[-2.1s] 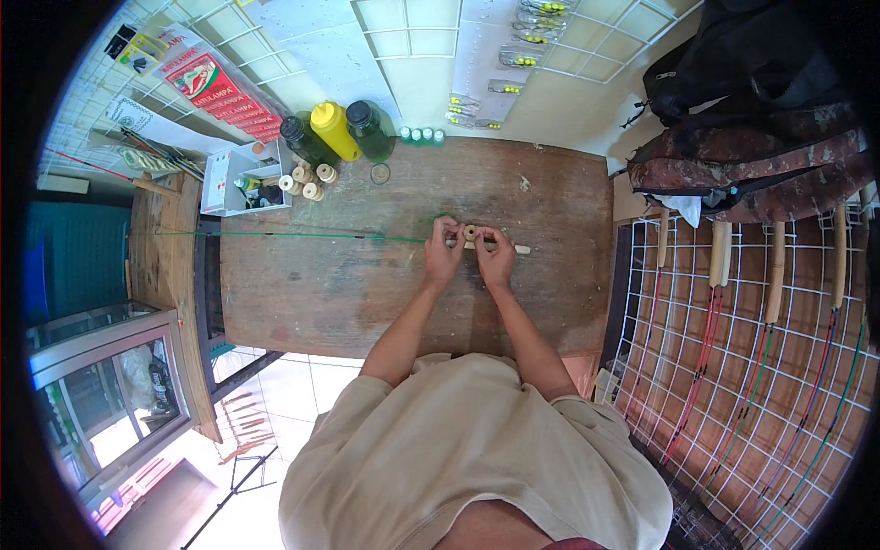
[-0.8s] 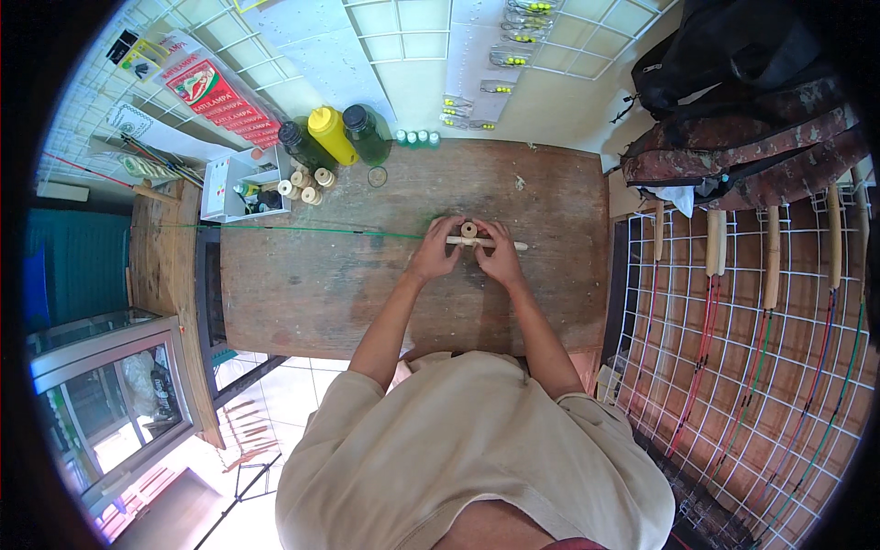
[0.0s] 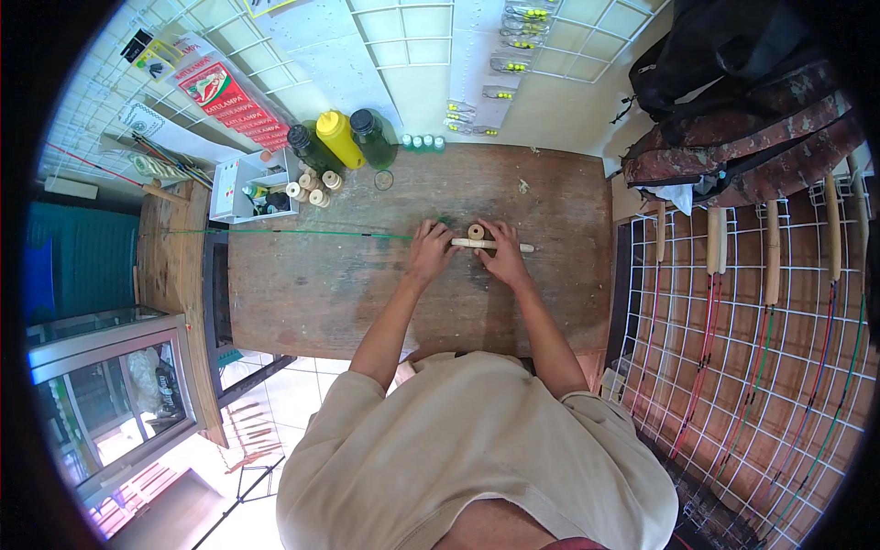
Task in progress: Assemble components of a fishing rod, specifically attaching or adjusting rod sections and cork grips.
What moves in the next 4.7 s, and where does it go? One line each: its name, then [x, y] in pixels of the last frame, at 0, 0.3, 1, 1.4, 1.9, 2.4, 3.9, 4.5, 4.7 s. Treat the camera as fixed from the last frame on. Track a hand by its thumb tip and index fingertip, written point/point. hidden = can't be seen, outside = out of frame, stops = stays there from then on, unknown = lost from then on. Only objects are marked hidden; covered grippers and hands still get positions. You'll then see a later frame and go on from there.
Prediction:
green fishing rod with wooden handle and spool: [375, 235] [375, 234] [367, 224] [356, 213] [338, 235] [342, 212] [290, 99] [155, 164] [152, 163]
left hand: [459, 250]/[455, 237] [459, 248]/[458, 235] [463, 265]/[460, 258] [451, 250]/[446, 241] [437, 255]/[433, 245] [425, 251]/[423, 240] [326, 242]/[320, 227] [207, 257]/[198, 249] [199, 258]/[191, 251]
right hand: [477, 252]/[478, 222] [475, 254]/[471, 229] [480, 255]/[477, 239] [469, 256]/[467, 239] [459, 258]/[453, 244] [448, 252]/[444, 239] [329, 244]/[319, 228] [203, 263]/[191, 250] [197, 265]/[187, 251]

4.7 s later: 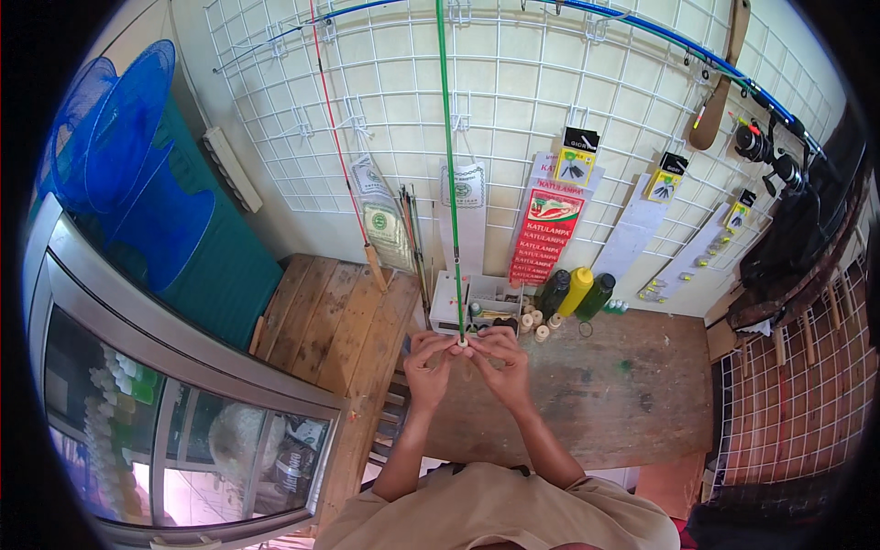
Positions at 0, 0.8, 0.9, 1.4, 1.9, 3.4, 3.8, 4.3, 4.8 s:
green fishing rod with wooden handle and spool: [455, 234] [354, 200] [334, 195] [311, 180] [310, 184] [334, 185] stops
left hand: [456, 349]/[454, 339] [396, 316]/[394, 304] [383, 308]/[381, 297] [354, 280]/[354, 275] [351, 275]/[351, 270] [369, 277]/[363, 269] [375, 280]/[362, 264] [386, 281]/[382, 270] [413, 283]/[419, 266]
right hand: [467, 354]/[467, 337] [402, 319]/[403, 302] [388, 310]/[390, 293] [360, 284]/[362, 271] [359, 279]/[358, 265] [382, 278]/[379, 265] [390, 281]/[390, 264] [419, 278]/[421, 264] [446, 280]/[449, 264]

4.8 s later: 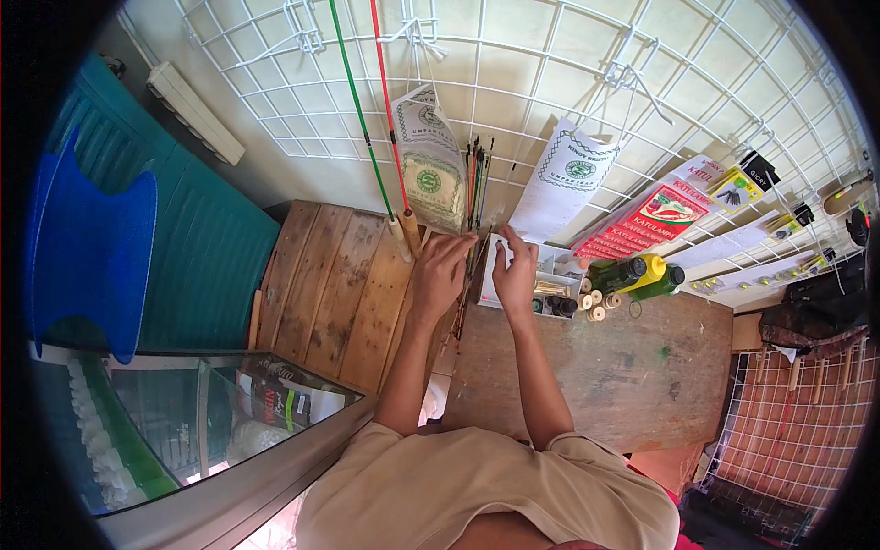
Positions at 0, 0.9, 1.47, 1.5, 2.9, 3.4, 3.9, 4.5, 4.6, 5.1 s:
yellow fishing rod with wooden handle: hidden [495, 235] [486, 265] [483, 262] [525, 224] [553, 227] [584, 279] [663, 299] [688, 309] [755, 329]
left hand: [462, 255]/[472, 235] [467, 280]/[470, 264] [468, 285]/[474, 275] [469, 283]/[475, 272] [479, 274]/[483, 254] [481, 306]/[482, 296] [523, 313]/[526, 302] [598, 337]/[600, 325] [611, 340]/[613, 329] [672, 347]/[677, 338]
right hand: [500, 248]/[504, 227] [482, 262]/[480, 250] [481, 293]/[480, 275] [478, 296]/[476, 280] [472, 296]/[469, 288] [501, 282]/[495, 259] [515, 330]/[514, 315] [595, 348]/[595, 338] [606, 351]/[606, 341] [666, 355]/[665, 347]

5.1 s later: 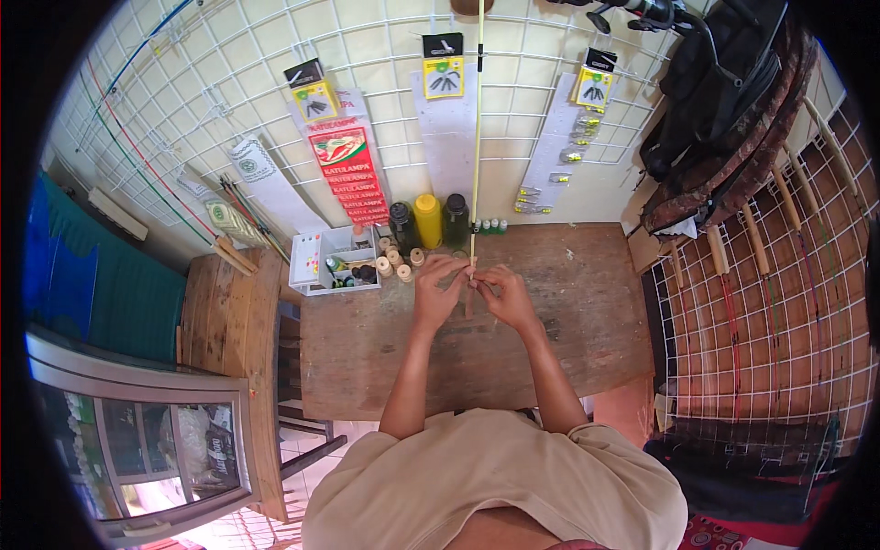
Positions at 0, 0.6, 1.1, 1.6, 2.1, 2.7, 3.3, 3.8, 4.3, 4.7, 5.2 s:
yellow fishing rod with wooden handle: [474, 192] [495, 196] [490, 195] [482, 208] stops
small wooden spool: [384, 264] [384, 264] [384, 264] [384, 264] [384, 264] [384, 264] [384, 264] [384, 264] [385, 265] [383, 268] [387, 282]
left hand: [469, 273]/[469, 261] [488, 275]/[485, 268] [482, 278]/[479, 268] [477, 281]/[471, 262] [459, 287]/[454, 270] [415, 286]/[413, 271] [392, 296]/[394, 285] [389, 284]/[391, 270] [390, 277]/[390, 258] [386, 275]/[385, 258] [394, 292]/[389, 270]
right hand: [478, 285]/[471, 277] [494, 280]/[491, 273] [489, 280]/[488, 271] [499, 276]/[504, 254] [489, 279]/[499, 257] [444, 282]/[448, 262] [419, 295]/[421, 277] [417, 284]/[415, 267] [411, 286]/[407, 268] [405, 283]/[402, 263] [401, 289]/[400, 272]

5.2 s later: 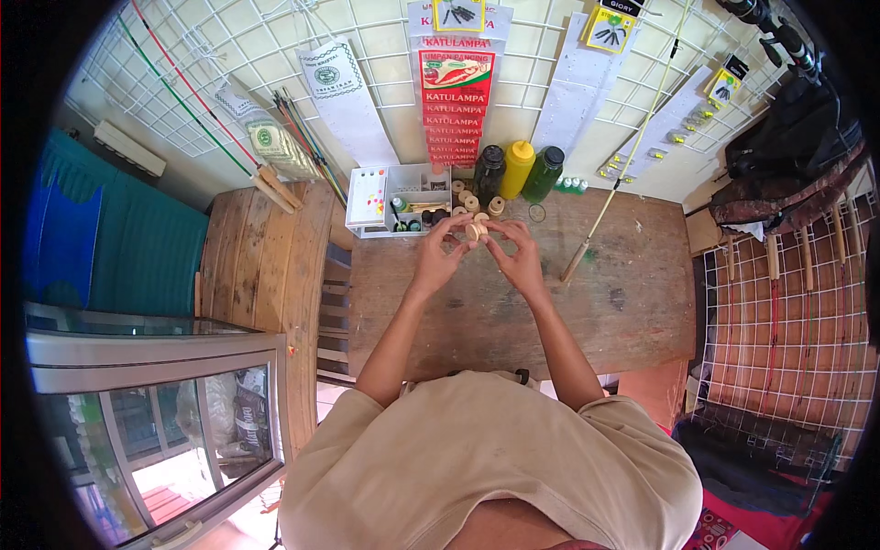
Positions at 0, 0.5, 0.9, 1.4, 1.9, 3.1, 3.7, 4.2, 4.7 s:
small wooden spool: [476, 232] [477, 238] [482, 235] [488, 237] [480, 235] [504, 253] [537, 261] [562, 272] [555, 274]
left hand: [475, 243]/[471, 219] [472, 251]/[473, 234] [475, 250]/[477, 231] [482, 252]/[478, 227] [474, 246]/[473, 225] [497, 262]/[496, 243] [523, 268]/[520, 244] [545, 280]/[549, 257] [544, 279]/[545, 261]
right hand: [484, 241]/[484, 223] [487, 243]/[486, 235] [497, 238]/[501, 234] [503, 233]/[505, 229] [514, 227]/[513, 228] [509, 262]/[511, 241] [534, 271]/[535, 245] [564, 271]/[563, 257] [603, 264]/[595, 257]

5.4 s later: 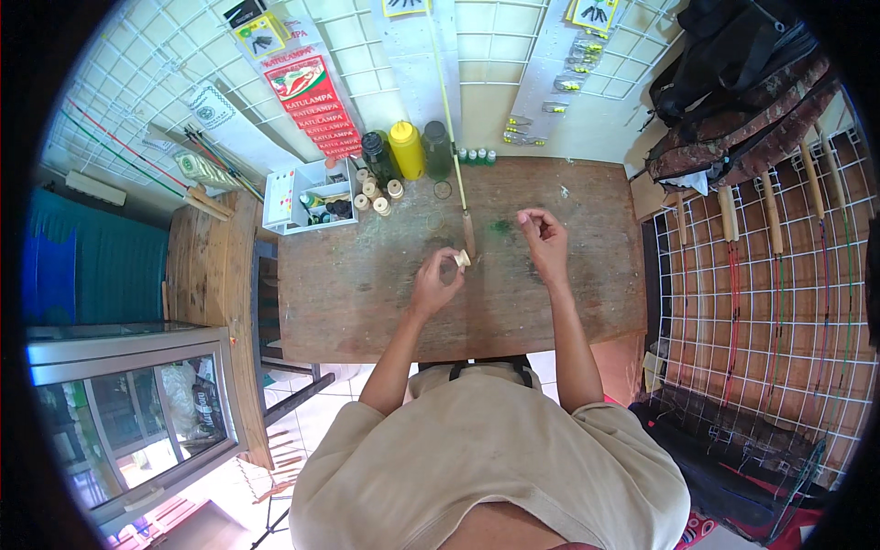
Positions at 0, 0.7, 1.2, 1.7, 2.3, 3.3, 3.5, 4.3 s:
small wooden spool: [462, 258] [510, 230] [517, 226] [510, 213] [512, 210] [521, 214] [517, 213] [503, 206]
left hand: [462, 271]/[456, 253] [504, 240]/[506, 223] [510, 237]/[513, 217] [508, 226]/[502, 206] [510, 222]/[506, 201] [516, 228]/[512, 208] [513, 226]/[506, 205] [501, 216]/[495, 201]
right hand: [519, 217]/[518, 217] [552, 232]/[553, 193] [525, 226]/[522, 215] [529, 217]/[529, 206] [555, 215]/[546, 193] [525, 228]/[521, 204] [534, 220]/[528, 208] [568, 211]/[569, 210]

